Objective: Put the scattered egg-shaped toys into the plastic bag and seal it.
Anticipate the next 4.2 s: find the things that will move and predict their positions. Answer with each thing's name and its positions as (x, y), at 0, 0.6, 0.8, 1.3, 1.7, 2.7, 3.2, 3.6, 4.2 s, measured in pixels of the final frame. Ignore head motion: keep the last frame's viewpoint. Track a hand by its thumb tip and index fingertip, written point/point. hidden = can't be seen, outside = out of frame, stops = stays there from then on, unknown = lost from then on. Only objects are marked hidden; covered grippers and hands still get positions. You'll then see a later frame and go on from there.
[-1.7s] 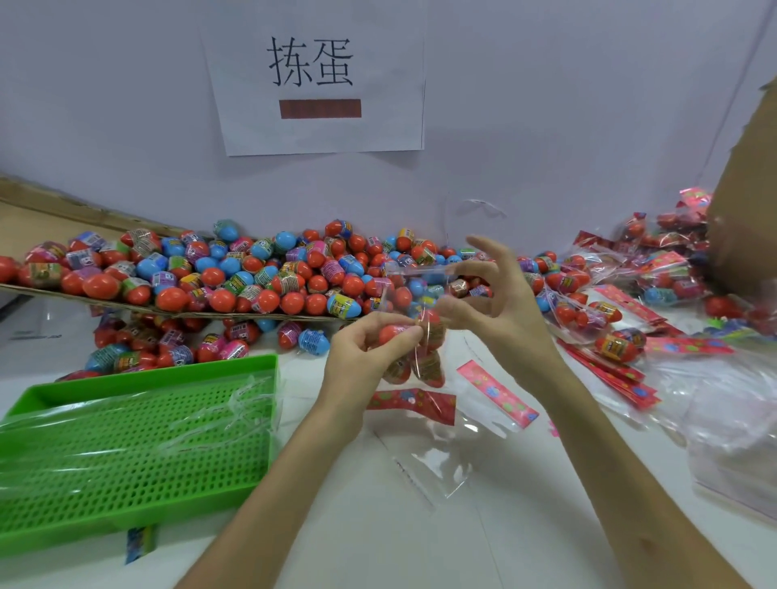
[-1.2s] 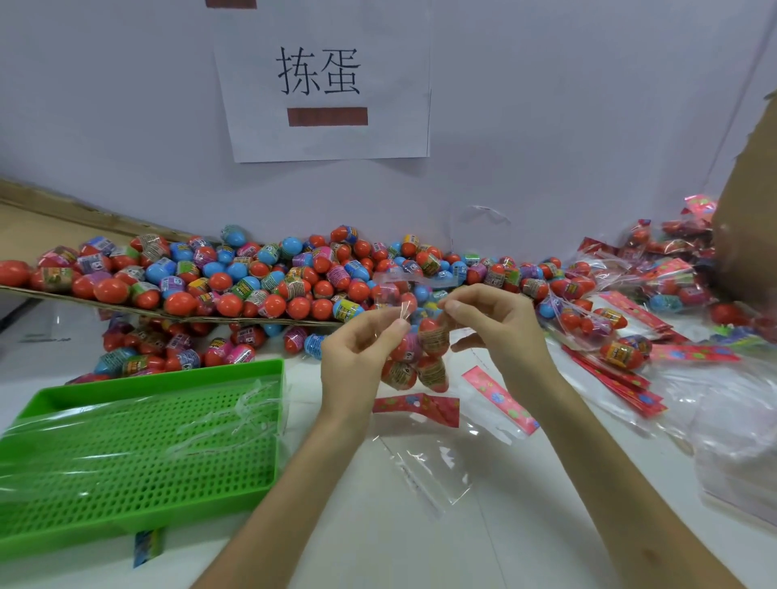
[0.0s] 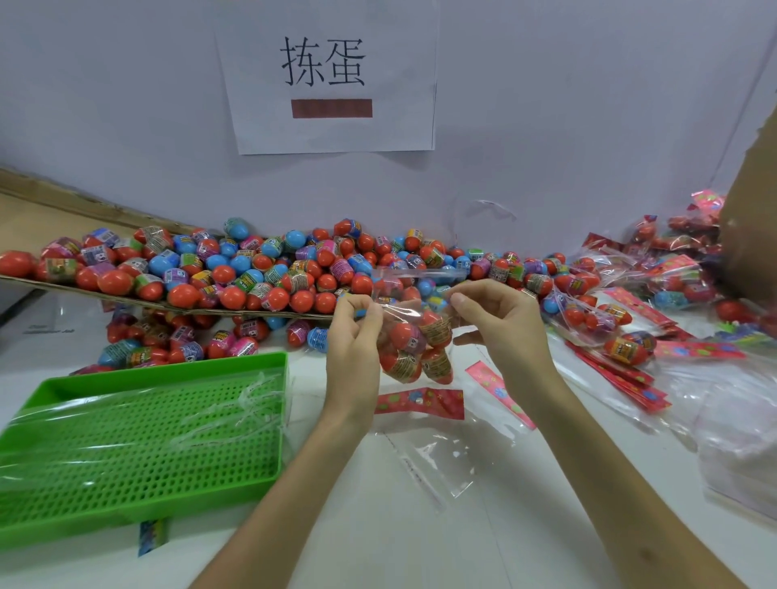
clear red-header bag filled with red toy eggs: (416, 346) (435, 381) (432, 376) (429, 391) (426, 390) (431, 396) (399, 373) (411, 378) (410, 374)
thin clear adhesive backing strip: hidden hidden hidden hidden hidden hidden (512, 284) (443, 309) (447, 308)
left hand: (377, 300)/(383, 310) (414, 322)/(434, 300) (406, 326)/(433, 306) (404, 332)/(438, 317) (401, 330)/(429, 313) (407, 331)/(439, 308) (353, 326)/(382, 305) (374, 327)/(401, 307) (372, 324)/(399, 306)
right hand: (455, 295)/(449, 290) (426, 307)/(429, 295) (425, 312)/(428, 307) (439, 312)/(438, 313) (426, 317)/(431, 312) (438, 305)/(435, 307) (526, 281)/(525, 278) (449, 305)/(457, 333) (457, 304)/(461, 338)

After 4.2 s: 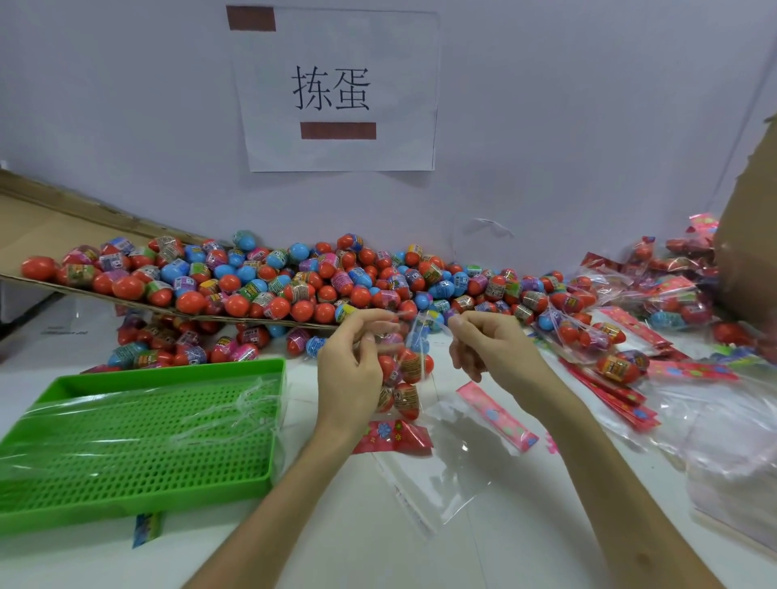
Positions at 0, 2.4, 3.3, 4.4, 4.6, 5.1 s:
clear red-header bag filled with red toy eggs: (402, 384) (392, 391) (406, 361) (407, 353) (412, 350) (426, 355)
thin clear adhesive backing strip: (439, 321) (389, 322) hidden hidden hidden hidden
left hand: (366, 335)/(393, 318) (355, 355)/(377, 332) (405, 348)/(400, 330) (387, 329)/(378, 331) (392, 327)/(382, 332) (406, 325)/(404, 306)
right hand: (449, 317)/(453, 351) (396, 273)/(383, 284) (433, 321)/(427, 325) (431, 317)/(421, 307) (440, 313)/(424, 302) (449, 314)/(434, 306)

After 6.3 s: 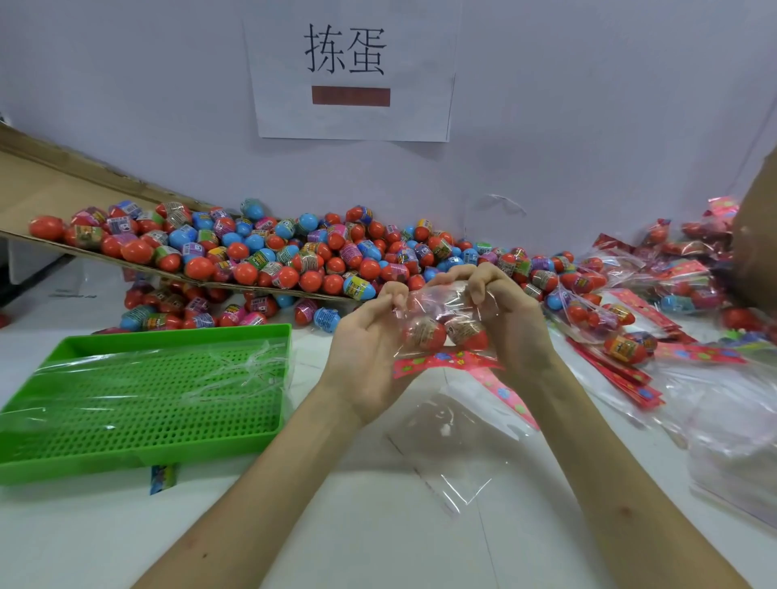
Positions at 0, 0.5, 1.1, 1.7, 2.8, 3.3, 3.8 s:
clear red-header bag filled with red toy eggs: (444, 329) (441, 324) (402, 320) (391, 305) (463, 459) (465, 455) (466, 450)
left hand: (400, 292)/(408, 306) (421, 309)/(411, 296) (386, 303)/(392, 282) (365, 295)/(371, 276) (454, 429)/(473, 430) unknown
right hand: (469, 295)/(473, 304) (481, 263)/(466, 293) (448, 314)/(455, 235) (447, 323)/(426, 270) (281, 265)/(266, 275) (178, 389)/(180, 356) (380, 303)/(363, 275)

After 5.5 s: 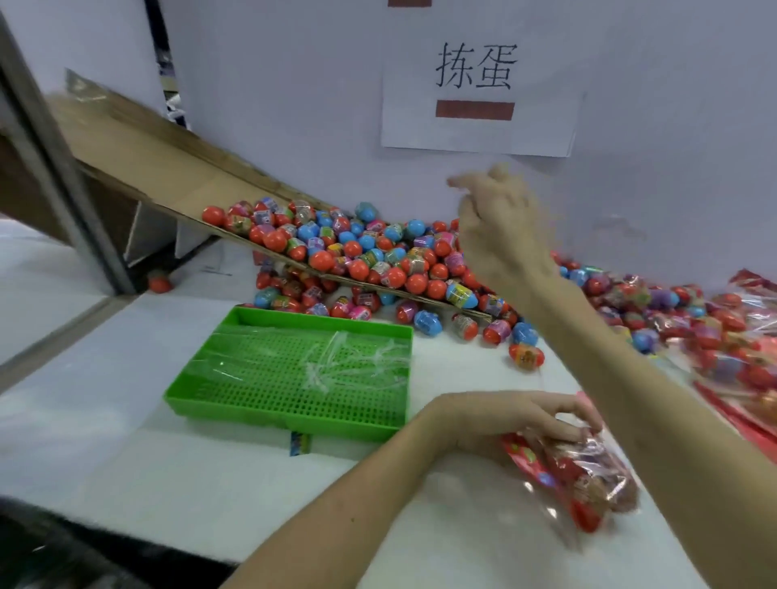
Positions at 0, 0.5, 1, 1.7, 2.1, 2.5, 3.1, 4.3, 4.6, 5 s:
clear red-header bag filled with red toy eggs: (579, 476) (567, 440) (556, 408) (513, 333) (518, 334) (514, 336) (510, 339) outside hidden hidden
right hand: (471, 193)/(452, 179) (267, 345)/(281, 306) (527, 278)/(503, 276) (545, 316)/(517, 333) (545, 325)/(520, 323) (546, 327)/(547, 321) (539, 329)/(526, 333) outside (669, 307)/(651, 296) (550, 314)/(547, 306)

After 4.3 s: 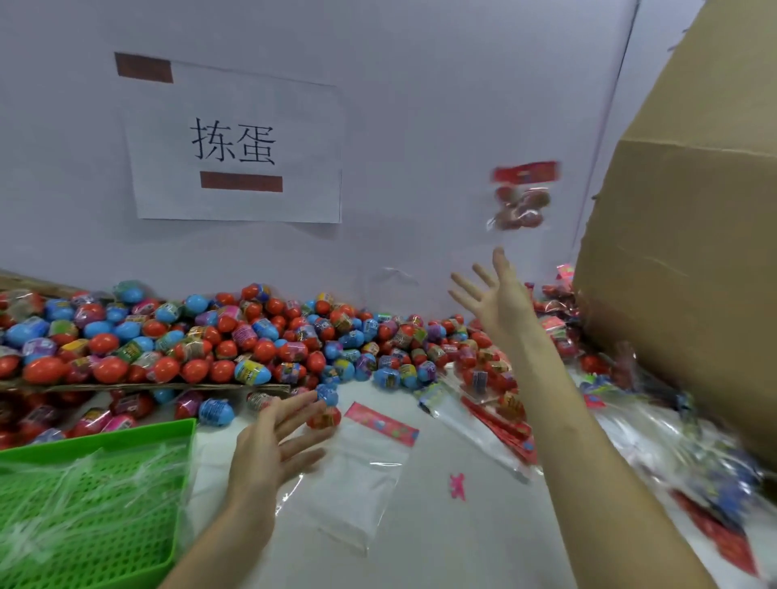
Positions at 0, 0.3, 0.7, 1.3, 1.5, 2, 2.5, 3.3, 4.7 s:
clear plastic bag with pink-red header: (361, 474) (361, 474) (361, 474) (352, 443) (353, 425) (355, 391) (316, 384) (307, 371) (319, 397)
left hand: (275, 398)/(313, 397) (293, 405)/(326, 410) (297, 414)/(329, 417) (326, 421)/(316, 412) (335, 418)/(320, 403) (332, 426)/(336, 435) (326, 413)/(293, 438) (317, 396)/(323, 410) (315, 390)/(298, 430)
right hand: (489, 250)/(484, 254) (434, 344)/(419, 338) (346, 371)/(343, 363) (362, 407)/(365, 397) (370, 384)/(375, 376) (379, 359)/(393, 334) (292, 411)/(315, 401) (312, 389)/(311, 370) (314, 412)/(328, 410)

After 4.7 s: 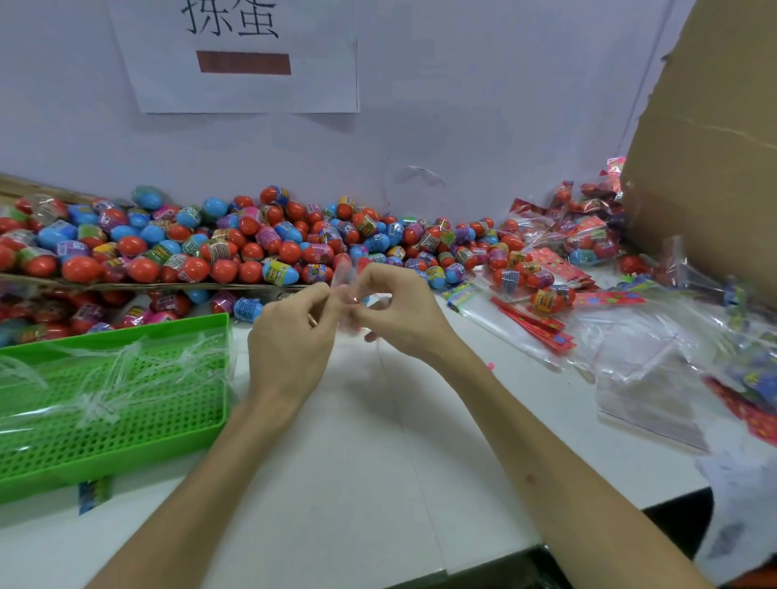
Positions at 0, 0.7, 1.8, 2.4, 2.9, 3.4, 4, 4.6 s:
clear plastic bag with pink-red header: (348, 289) (324, 297) (299, 292) (257, 281) (264, 281) (257, 290) stops
red toy egg with orange label: hidden hidden hidden (370, 270) (338, 284) (288, 292) (280, 289) (299, 297)
blue toy egg: (355, 294) (355, 294) (355, 294) (355, 294) (355, 294) (355, 294) (343, 291) (329, 287)
red toy egg with pink label: (328, 302) (328, 302) (328, 302) (328, 302) (328, 302) (328, 302) (318, 334) hidden
left hand: (344, 281)/(330, 321) (339, 289)/(326, 319) (298, 271)/(314, 270) (252, 260)/(255, 251) (283, 261)/(289, 249) (285, 264)/(293, 261) (275, 263)/(285, 256) (290, 266)/(305, 267)
right hand: (344, 306)/(357, 304) (347, 322)/(326, 323) (353, 288)/(354, 291) (370, 272)/(374, 257) (343, 286)/(349, 277) (374, 293)/(363, 261) (310, 343)/(301, 321) (343, 270)/(332, 273)

